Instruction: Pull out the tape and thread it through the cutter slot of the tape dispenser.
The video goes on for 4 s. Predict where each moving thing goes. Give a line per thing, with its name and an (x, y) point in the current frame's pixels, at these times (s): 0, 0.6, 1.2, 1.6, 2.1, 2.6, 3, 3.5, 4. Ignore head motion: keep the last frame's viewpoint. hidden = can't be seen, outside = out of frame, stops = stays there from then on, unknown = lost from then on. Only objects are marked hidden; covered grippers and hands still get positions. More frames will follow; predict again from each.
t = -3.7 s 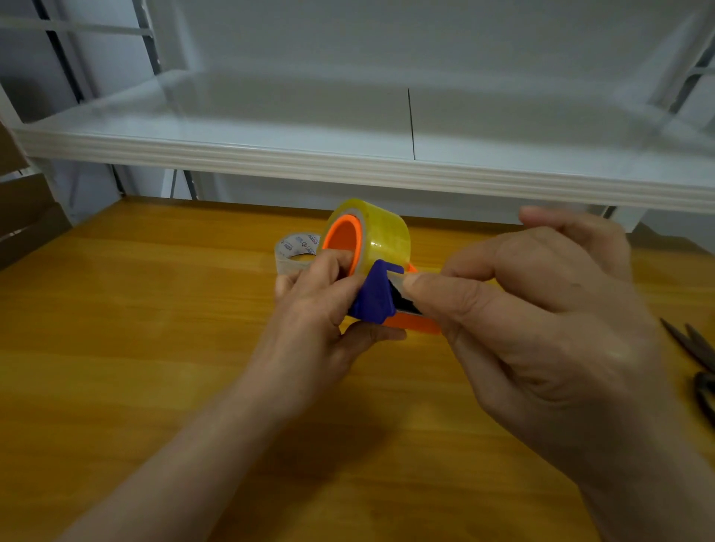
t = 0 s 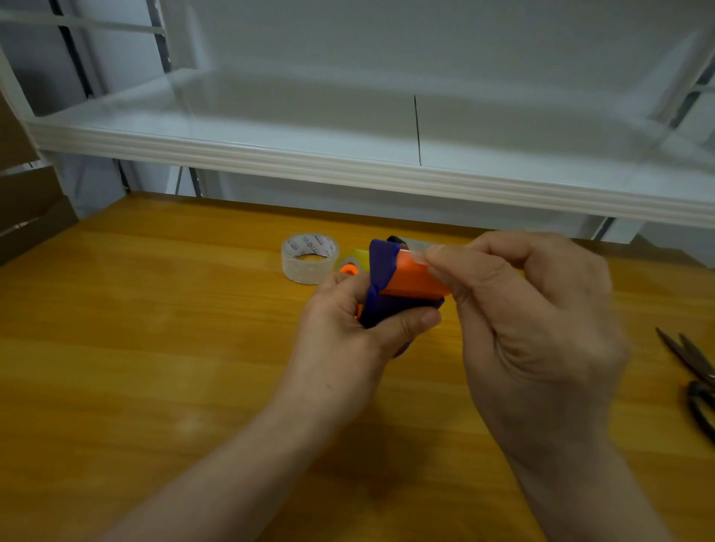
blue and orange tape dispenser with yellowish tape: hidden (379, 294) (379, 301) (392, 301) (403, 299) (407, 322) (427, 335) (422, 334) (408, 331)

